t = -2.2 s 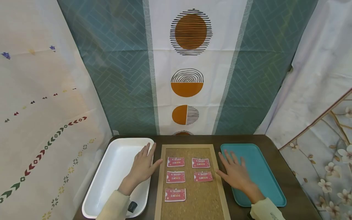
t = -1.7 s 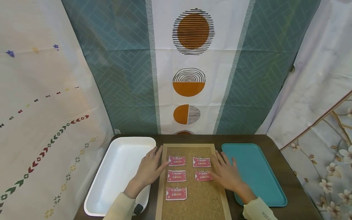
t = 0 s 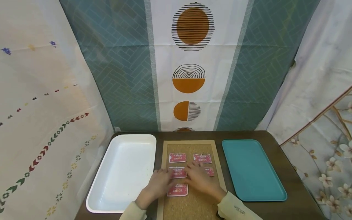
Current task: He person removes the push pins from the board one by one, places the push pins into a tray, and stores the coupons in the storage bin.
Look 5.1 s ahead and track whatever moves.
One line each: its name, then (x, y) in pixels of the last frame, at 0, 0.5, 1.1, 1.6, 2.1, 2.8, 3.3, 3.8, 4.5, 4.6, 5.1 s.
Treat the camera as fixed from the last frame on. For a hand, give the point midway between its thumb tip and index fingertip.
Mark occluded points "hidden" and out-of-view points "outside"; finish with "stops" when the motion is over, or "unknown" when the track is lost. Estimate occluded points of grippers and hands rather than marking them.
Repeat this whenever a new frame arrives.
left hand: (174, 178) (173, 181) (171, 184) (170, 186) stops
right hand: (181, 179) (177, 183) stops

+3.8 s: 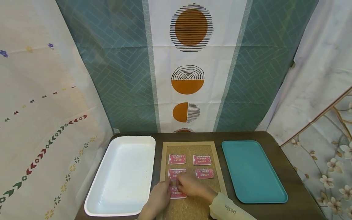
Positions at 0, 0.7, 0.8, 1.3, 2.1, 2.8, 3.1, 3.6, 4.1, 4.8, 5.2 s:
pink coupon: (177, 193) (177, 193) (177, 193) (177, 193) (177, 193) (177, 189) (178, 186) (175, 180) (169, 176) (162, 171) (159, 170)
small push pin: hidden hidden hidden hidden (178, 187) (185, 181) (188, 178) (194, 175) (200, 175) (213, 173) (217, 171)
left hand: (170, 189) (170, 190) (170, 189) (170, 190) (170, 190) (171, 185) (171, 183) (166, 177) (162, 173) (154, 170) (149, 169)
right hand: (176, 187) (176, 187) (176, 187) (176, 187) (177, 187) (183, 180) (186, 178) (192, 176) (198, 175) (210, 174) (215, 172)

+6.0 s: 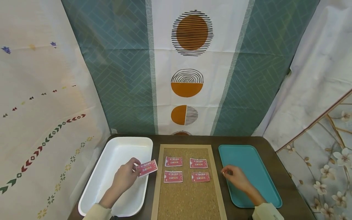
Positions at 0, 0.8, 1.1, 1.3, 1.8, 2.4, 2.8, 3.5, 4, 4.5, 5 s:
pink coupon: (147, 168) (140, 171) (139, 172) (138, 173) (136, 178) stops
small push pin: (223, 173) (232, 176) stops
left hand: (138, 168) (131, 171) (131, 172) (130, 172) (128, 175) (128, 175) (128, 174) (145, 163) (155, 165) (160, 167) (164, 168)
right hand: (221, 174) (230, 176) (232, 177) (232, 177) (233, 178) (233, 178) (233, 174) (215, 171) (205, 170) (194, 170) (188, 171)

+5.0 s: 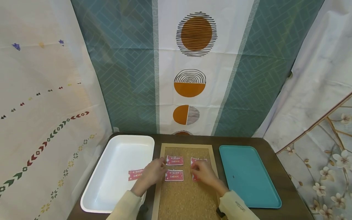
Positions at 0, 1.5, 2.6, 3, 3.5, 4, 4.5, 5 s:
right hand: (189, 170) (173, 170) stops

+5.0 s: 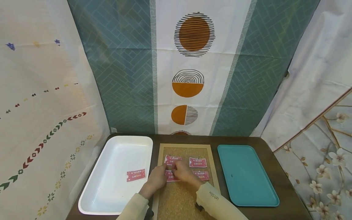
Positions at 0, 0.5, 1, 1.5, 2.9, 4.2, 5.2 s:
pink coupon: (172, 176) (173, 175) (173, 174) (173, 169) (165, 164) (153, 165) (143, 164)
small push pin: (173, 170) (174, 170) (178, 169) (184, 168) (194, 168) (207, 169) (220, 167)
left hand: (166, 173) (166, 172) (167, 169) (166, 165) (159, 160) (145, 162) (135, 164)
right hand: (170, 170) (172, 169) (175, 169) (182, 168) (192, 168) (205, 168) (219, 167)

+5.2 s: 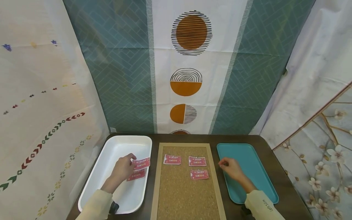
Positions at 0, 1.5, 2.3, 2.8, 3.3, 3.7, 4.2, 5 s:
pink coupon: (141, 164) (137, 172) (134, 173) stops
small push pin: (219, 165) (228, 169) stops
left hand: (134, 163) (128, 168) (139, 156) (147, 156) (154, 155) (159, 154) (163, 155) (166, 157)
right hand: (218, 165) (226, 168) (206, 158) (195, 157) (188, 158) (184, 158) (179, 157) (172, 156)

